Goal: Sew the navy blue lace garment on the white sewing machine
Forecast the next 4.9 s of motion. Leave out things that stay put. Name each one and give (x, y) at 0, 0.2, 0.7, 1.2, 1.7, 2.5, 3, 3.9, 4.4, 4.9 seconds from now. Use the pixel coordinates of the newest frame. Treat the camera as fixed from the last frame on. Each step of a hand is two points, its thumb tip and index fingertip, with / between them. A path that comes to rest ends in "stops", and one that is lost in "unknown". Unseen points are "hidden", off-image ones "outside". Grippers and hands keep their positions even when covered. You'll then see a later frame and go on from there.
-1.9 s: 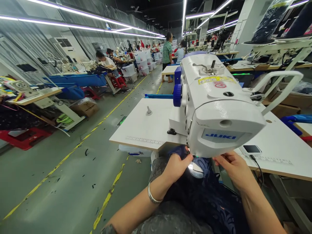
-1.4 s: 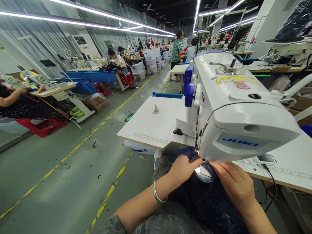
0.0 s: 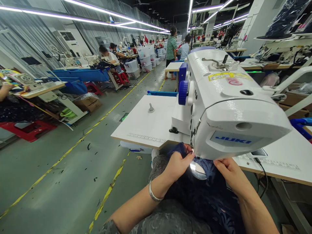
navy blue lace garment: (207, 190) (207, 190) (207, 190) (201, 190) (201, 190) (202, 193) (219, 209) (204, 193) stops
left hand: (195, 153)/(194, 154) (196, 152)/(192, 156) (195, 152)/(192, 155) (193, 152)/(191, 155) (187, 151)/(184, 155) (178, 157)/(183, 162) (206, 199)/(196, 209) (195, 157)/(190, 158) (198, 158)/(199, 154) (198, 158)/(198, 156)
right hand: (212, 158)/(207, 148) (212, 158)/(206, 151) (212, 159)/(207, 157) (212, 160)/(208, 157) (210, 159)/(207, 154) (216, 174)/(216, 175) (230, 207)/(223, 194) (215, 148)/(213, 151) unknown

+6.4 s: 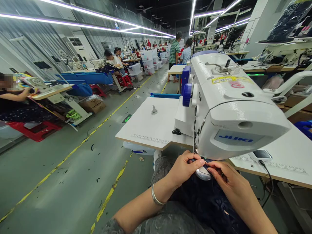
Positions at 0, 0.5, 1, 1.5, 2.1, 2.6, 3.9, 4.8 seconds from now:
navy blue lace garment: (205, 197) (205, 197) (208, 195) (208, 195) (208, 195) (210, 192) (211, 191) (208, 191)
left hand: (205, 161)/(206, 163) (205, 163)/(205, 166) (203, 162)/(203, 161) (205, 162)/(204, 166) (205, 159)/(202, 157) (202, 156)/(200, 154) (198, 152)/(196, 152) (195, 153)/(194, 152)
right hand: (211, 171)/(208, 165) (211, 171)/(203, 161) (216, 168)/(212, 164) (214, 168)/(207, 161) (212, 161)/(210, 158) (214, 158)/(208, 152) (216, 160)/(211, 159) (215, 160)/(211, 155)

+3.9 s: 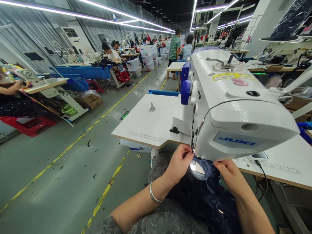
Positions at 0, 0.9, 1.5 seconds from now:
left hand: (195, 151)/(193, 151) (192, 152)/(191, 152) (183, 151)/(182, 153)
right hand: (213, 160)/(208, 159) (212, 160)/(209, 155) (211, 159)/(207, 153)

